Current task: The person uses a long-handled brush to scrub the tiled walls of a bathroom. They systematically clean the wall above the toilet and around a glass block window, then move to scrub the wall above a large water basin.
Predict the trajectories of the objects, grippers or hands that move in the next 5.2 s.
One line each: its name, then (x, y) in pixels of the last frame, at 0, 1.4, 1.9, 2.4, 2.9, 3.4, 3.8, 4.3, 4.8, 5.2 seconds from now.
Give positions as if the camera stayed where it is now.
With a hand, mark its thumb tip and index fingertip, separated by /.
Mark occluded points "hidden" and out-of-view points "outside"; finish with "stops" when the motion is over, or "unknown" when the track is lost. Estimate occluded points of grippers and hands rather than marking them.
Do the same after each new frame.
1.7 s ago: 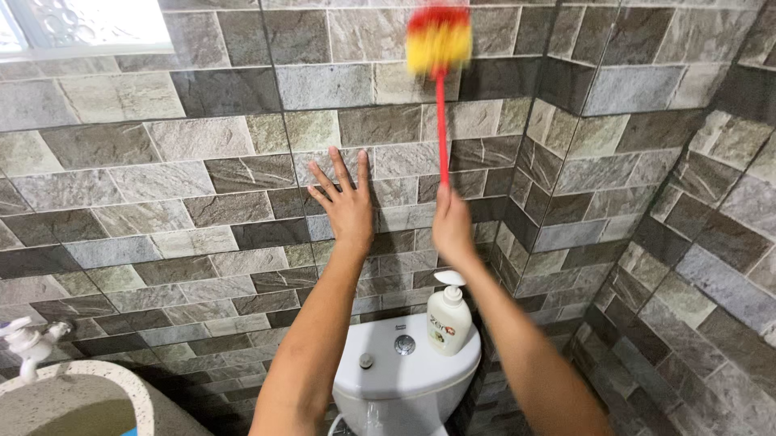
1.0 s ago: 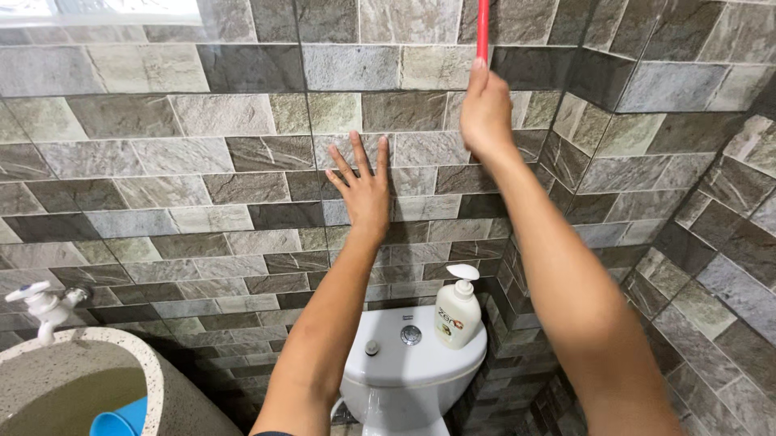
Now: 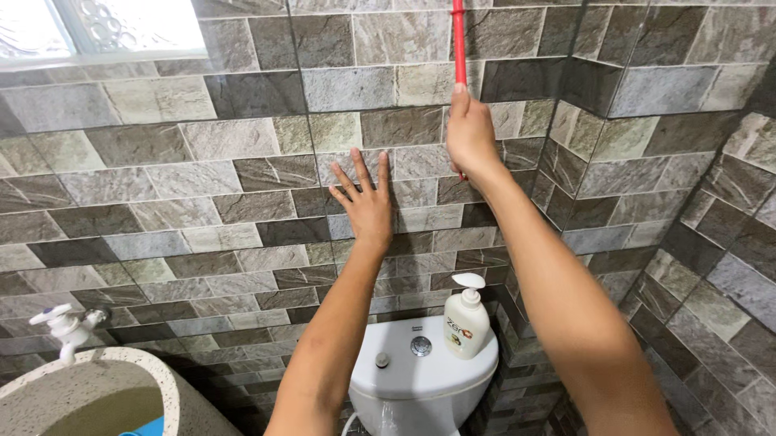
red long-handled brush with red and yellow bristles: (458, 24) (407, 132) (392, 80) (387, 96) (372, 84) (357, 114) (354, 146) (323, 51) (338, 150) (275, 10)
left hand: (371, 194)/(381, 152) (299, 214)/(294, 160) (281, 210)/(288, 162) (280, 212)/(286, 162) (271, 211)/(284, 163) (272, 213)/(282, 164) (272, 211)/(282, 165) (270, 212)/(280, 165) stops
right hand: (462, 91)/(452, 128) (407, 200)/(404, 226) (397, 148)/(393, 183) (388, 165)/(383, 198) (381, 150)/(379, 185) (363, 179)/(358, 208) (357, 211)/(354, 238) (335, 130)/(339, 164) (339, 212)/(342, 240) (285, 78)/(296, 113)

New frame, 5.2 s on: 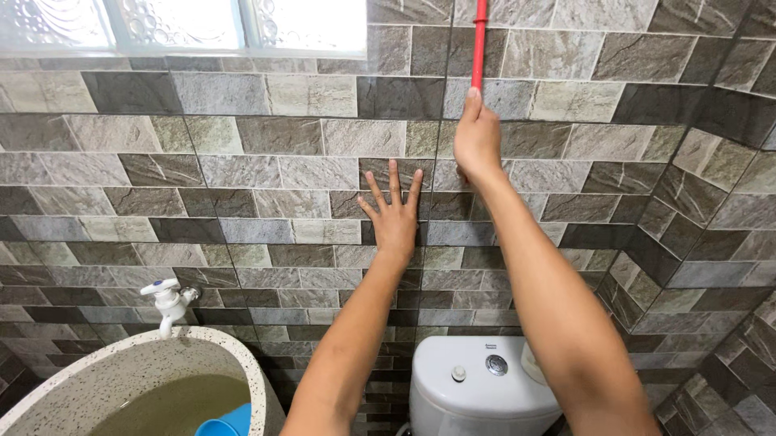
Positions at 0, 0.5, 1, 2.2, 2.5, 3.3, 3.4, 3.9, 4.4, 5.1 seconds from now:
red long-handled brush with red and yellow bristles: (481, 24) (456, 192) (476, 27) (443, 32) (420, 145) (404, 93) (408, 149) (420, 238) (428, 171) (472, 145)
left hand: (398, 208)/(419, 168) (383, 211)/(415, 168) (354, 219)/(331, 159) (352, 219)/(330, 160) (354, 218)/(331, 159) (354, 218)/(332, 159) (353, 218)/(332, 159) (353, 219)/(331, 160) (354, 219)/(330, 159) (365, 222)/(338, 165)
right hand: (473, 88)/(462, 122) (453, 244)/(446, 259) (474, 95)/(466, 128) (444, 79)/(434, 119) (419, 210)/(415, 230) (406, 159)/(403, 192) (409, 213)/(404, 238) (420, 287)/(416, 304) (428, 230)/(425, 253) (480, 209)/(473, 241)

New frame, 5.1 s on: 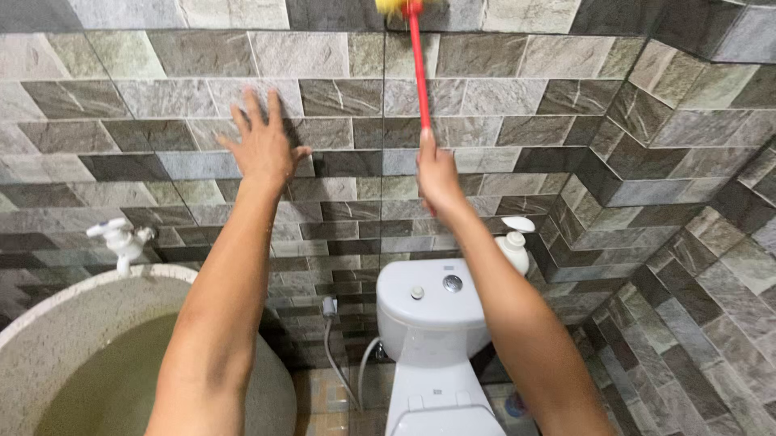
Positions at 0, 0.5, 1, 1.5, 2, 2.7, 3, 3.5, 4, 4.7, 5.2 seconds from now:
red long-handled brush with red and yellow bristles: (418, 61) (452, 200) (512, 242) (569, 300) (576, 338) (516, 326) (489, 273) (460, 210) (457, 130) (455, 241) (522, 111)
left hand: (310, 155)/(270, 90) (398, 226)/(368, 196) (434, 319)/(400, 294) (482, 391)/(448, 367) (506, 431)/(471, 408) (436, 435)/(405, 415) (392, 354)/(368, 332) (349, 237)/(335, 213) (337, 215)/(330, 197) (368, 209)/(365, 198) (391, 201)/(388, 190)
right hand: (429, 135)/(423, 171) (461, 240)/(456, 270) (530, 294)/(528, 321) (597, 362)/(598, 392) (612, 402)/(617, 435) (555, 390)/(559, 420) (514, 340)/(512, 373) (464, 274)/(449, 301) (451, 195)/(437, 225) (456, 284)/(445, 312) (511, 177)/(495, 206)

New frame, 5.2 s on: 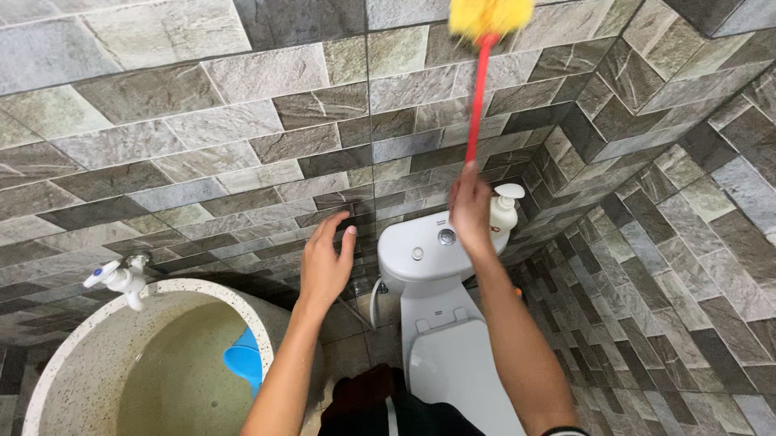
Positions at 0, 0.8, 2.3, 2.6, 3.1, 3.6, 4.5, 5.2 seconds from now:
red long-handled brush with red and yellow bristles: (479, 90) (496, 73) (474, 190) (530, 121) (516, 161) (564, 123) (572, 138) (562, 160)
left hand: (350, 230)/(345, 213) (337, 242)/(334, 232) (392, 217)/(389, 207) (401, 215)/(397, 206) (408, 215)/(406, 205) (416, 217)/(413, 209) (431, 223)/(427, 214) (439, 225)/(435, 216)
right hand: (473, 168)/(459, 200) (485, 147)/(465, 180) (471, 233)/(460, 260) (520, 173)/(503, 205) (508, 206)/(494, 236) (554, 173)/(530, 201) (569, 184)/(553, 214) (561, 200)/(545, 232)

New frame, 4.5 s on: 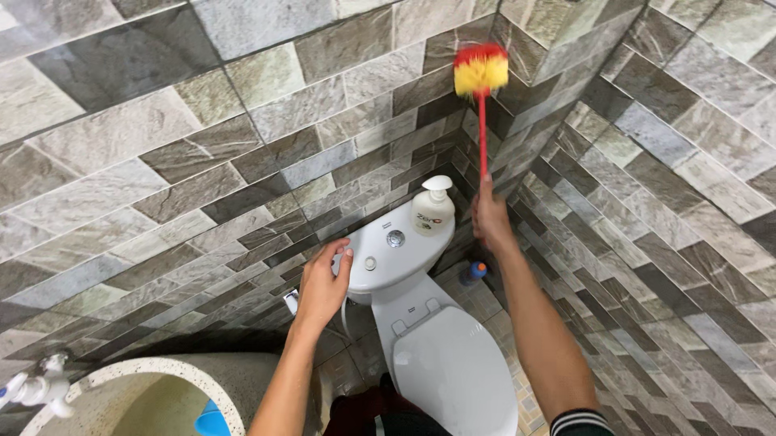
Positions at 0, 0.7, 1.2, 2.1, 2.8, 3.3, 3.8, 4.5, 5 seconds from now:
red long-handled brush with red and yellow bristles: (483, 127) (481, 149) (502, 80) (494, 73) (409, 187) (406, 135) (364, 201) (324, 234) (296, 177)
left hand: (350, 252)/(347, 241) (359, 253)/(355, 241) (365, 249)/(360, 238) (323, 256)/(323, 244) (273, 292)/(274, 279) (255, 306)/(256, 292) (219, 328)/(222, 312) (177, 360)/(182, 344) (139, 391)/(146, 372)
right hand: (490, 175)/(482, 208) (488, 190)/(480, 226) (506, 138)/(491, 171) (488, 133)/(472, 165) (406, 234)/(398, 265) (404, 203)/(396, 238) (363, 252)/(363, 282) (322, 286)/(321, 318) (304, 247)/(299, 277)

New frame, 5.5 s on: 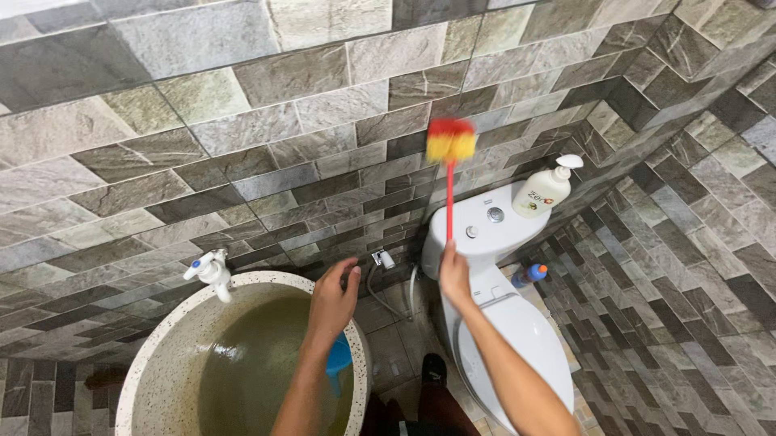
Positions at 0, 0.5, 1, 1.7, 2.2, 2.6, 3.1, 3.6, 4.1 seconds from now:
red long-handled brush with red and yellow bristles: (450, 194) (490, 85) (489, 83) outside (478, 147) outside (500, 101) outside (474, 123)
left hand: (358, 269)/(356, 258) (346, 275)/(344, 266) (342, 277)/(340, 267) (400, 256)/(394, 246) (403, 262)/(395, 253) (411, 265)/(401, 256) (416, 260)/(405, 250) (423, 256)/(413, 246) (409, 265)/(400, 256)
right hand: (453, 240)/(443, 269) (488, 156)/(469, 192) (485, 159)/(470, 195) (547, 85)/(522, 110) (489, 209)/(475, 226) (543, 106)/(512, 119) (508, 176)/(492, 200) (553, 85)/(527, 119) (481, 189)/(467, 212)

